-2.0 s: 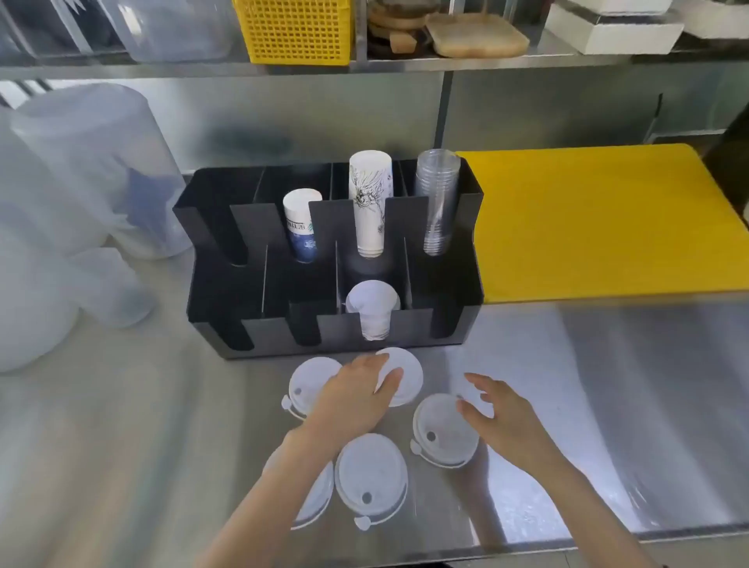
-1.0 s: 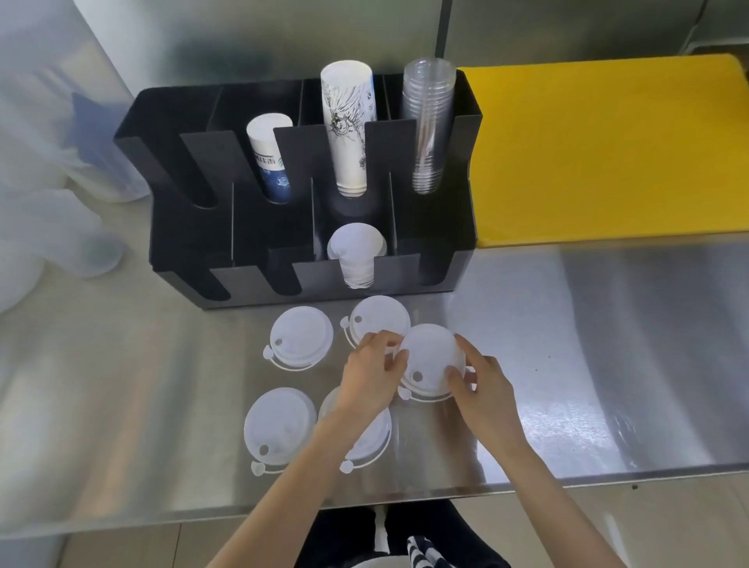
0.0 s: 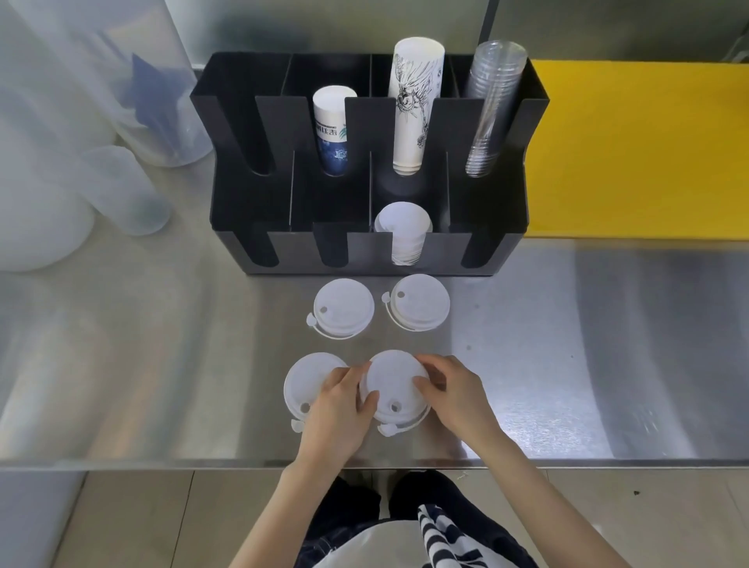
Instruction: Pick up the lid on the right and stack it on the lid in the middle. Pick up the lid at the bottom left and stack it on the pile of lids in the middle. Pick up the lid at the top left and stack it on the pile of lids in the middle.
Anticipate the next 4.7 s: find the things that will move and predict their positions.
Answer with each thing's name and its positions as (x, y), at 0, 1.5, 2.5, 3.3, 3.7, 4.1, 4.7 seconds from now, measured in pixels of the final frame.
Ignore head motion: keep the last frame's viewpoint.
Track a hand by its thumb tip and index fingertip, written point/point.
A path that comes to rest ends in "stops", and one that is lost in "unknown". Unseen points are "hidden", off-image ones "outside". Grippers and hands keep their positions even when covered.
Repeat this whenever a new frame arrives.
white plastic cup lid: (394, 384) (387, 403) hidden hidden hidden hidden hidden
white plastic cup lid: (314, 384) (316, 363) (397, 385) (398, 375) (398, 352) stops
stack of white cup lids: (394, 396) (394, 396) (394, 396) (397, 380) (398, 356) stops
left hand: (373, 385)/(370, 355) (336, 382)/(299, 333) (374, 378)/(376, 365) (399, 390)/(380, 340) (401, 368)/(378, 323) (397, 335)/(379, 303) (421, 293)/(415, 282)
right hand: (416, 374)/(410, 352) (339, 354)/(331, 324) (423, 368)/(413, 354) (416, 382)/(414, 345) (417, 355)/(412, 323) (444, 328)/(444, 305) (450, 318)/(460, 299)

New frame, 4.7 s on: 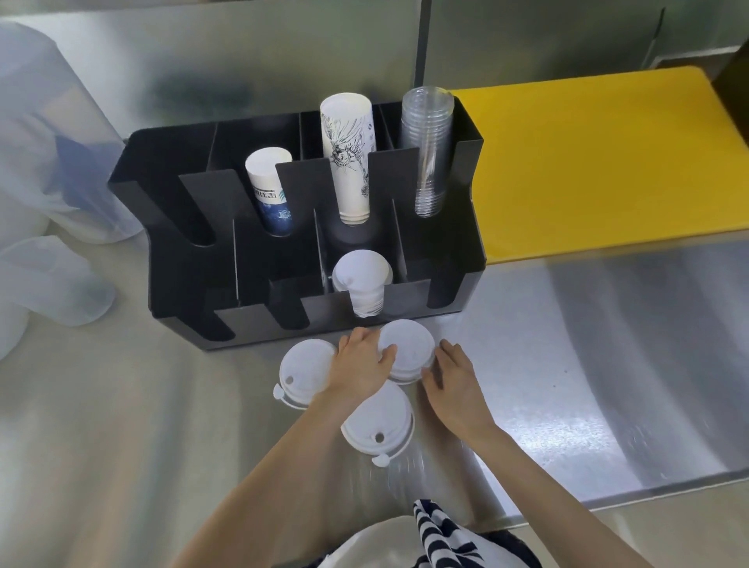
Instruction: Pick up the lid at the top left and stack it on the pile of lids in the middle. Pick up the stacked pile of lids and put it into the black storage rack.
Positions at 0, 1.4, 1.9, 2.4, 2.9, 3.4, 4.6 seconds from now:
white plastic cup lid: (405, 348) (367, 414) (369, 415) (367, 419) (367, 419) (367, 419) hidden
white plastic cup lid: (309, 371) (309, 371) (309, 371) (309, 371) (312, 371) (317, 356) (371, 410)
left hand: (390, 344)/(384, 330) (339, 419)/(338, 422) (339, 411)/(339, 409) (326, 393)/(313, 374) (324, 392)/(285, 348) (297, 368)/(283, 346) (345, 410)/(336, 406)
right hand: (424, 366)/(433, 340) (389, 390)/(371, 371) (392, 396)/(383, 378) (370, 373)/(365, 352) (336, 369)/(339, 349) (335, 348)/(329, 320) (393, 390)/(388, 378)

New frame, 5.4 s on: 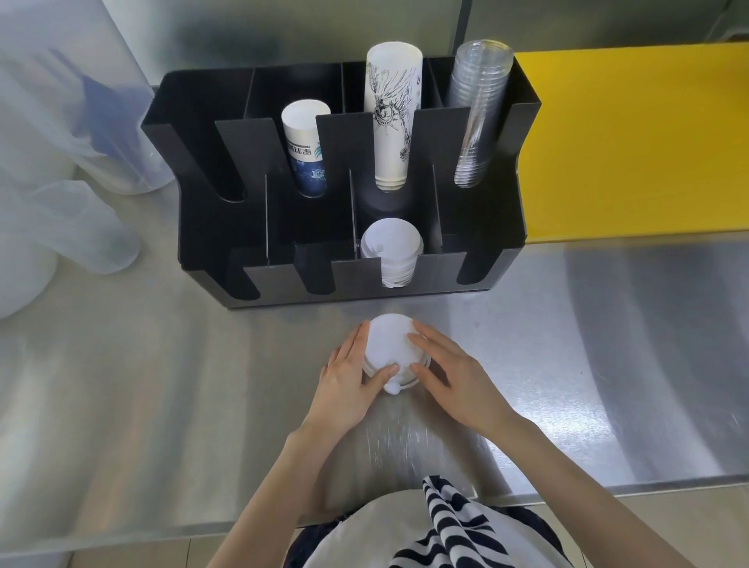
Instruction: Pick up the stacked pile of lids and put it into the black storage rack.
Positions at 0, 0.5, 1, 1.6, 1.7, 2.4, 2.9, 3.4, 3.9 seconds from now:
stack of white cup lids: (394, 349) (392, 346) (387, 345) (378, 321) (383, 317) (393, 233) (395, 211) (398, 228) (396, 234)
left hand: (395, 362)/(369, 317) (365, 352)/(354, 342) (365, 348)/(357, 338) (354, 330)/(348, 308) (357, 330)/(348, 304) (400, 266)/(359, 196) (404, 232)/(365, 175) (396, 234)/(376, 196) (386, 242)/(375, 222)
right hand: (411, 365)/(405, 328) (423, 350)/(422, 334) (417, 349)/(411, 331) (391, 357)/(381, 367) (393, 356)/(384, 364) (390, 267)/(381, 275) (390, 255)/(387, 258) (393, 266)/(392, 272) (391, 272)/(386, 281)

